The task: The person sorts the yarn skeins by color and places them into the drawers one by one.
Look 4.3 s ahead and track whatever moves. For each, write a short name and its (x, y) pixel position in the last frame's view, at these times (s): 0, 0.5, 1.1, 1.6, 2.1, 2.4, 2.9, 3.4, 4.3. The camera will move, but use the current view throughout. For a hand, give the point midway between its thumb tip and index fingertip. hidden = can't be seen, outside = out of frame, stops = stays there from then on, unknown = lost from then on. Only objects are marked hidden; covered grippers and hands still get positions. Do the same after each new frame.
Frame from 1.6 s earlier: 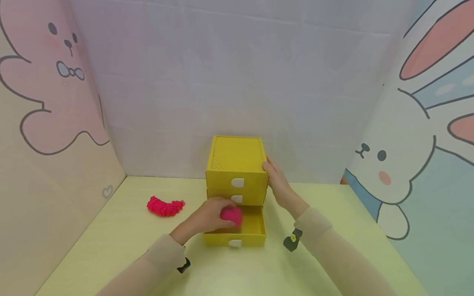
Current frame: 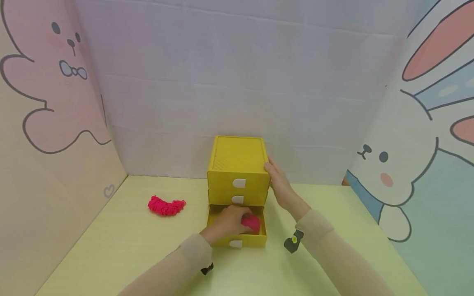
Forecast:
long red-pink yarn skein: (166, 207) (166, 207) (166, 207) (166, 207) (166, 207) (166, 207) (168, 208) (169, 208) (190, 209)
left hand: (252, 225) (236, 217) (199, 201) (181, 198) (173, 200) (171, 205) (169, 212) (171, 212) (194, 212)

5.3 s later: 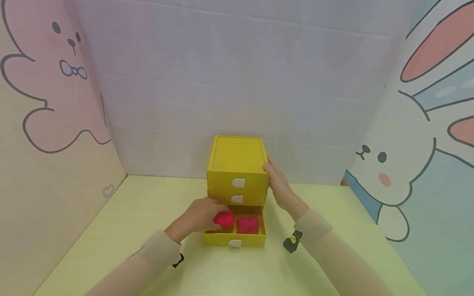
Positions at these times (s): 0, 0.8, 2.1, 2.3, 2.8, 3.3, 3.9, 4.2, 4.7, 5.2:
left hand: (224, 223) (232, 226) (222, 220) (218, 223) (214, 234) (220, 247) (232, 249) (234, 246) (236, 245) (237, 241)

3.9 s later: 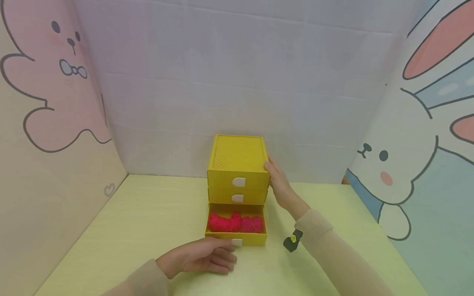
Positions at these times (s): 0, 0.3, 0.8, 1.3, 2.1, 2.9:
yellow drawer with white handle: (236, 234) (236, 234) (236, 233) (237, 230) (236, 216) (236, 210)
left hand: (233, 248) (235, 246) (237, 244) (237, 240) (238, 222) (237, 214)

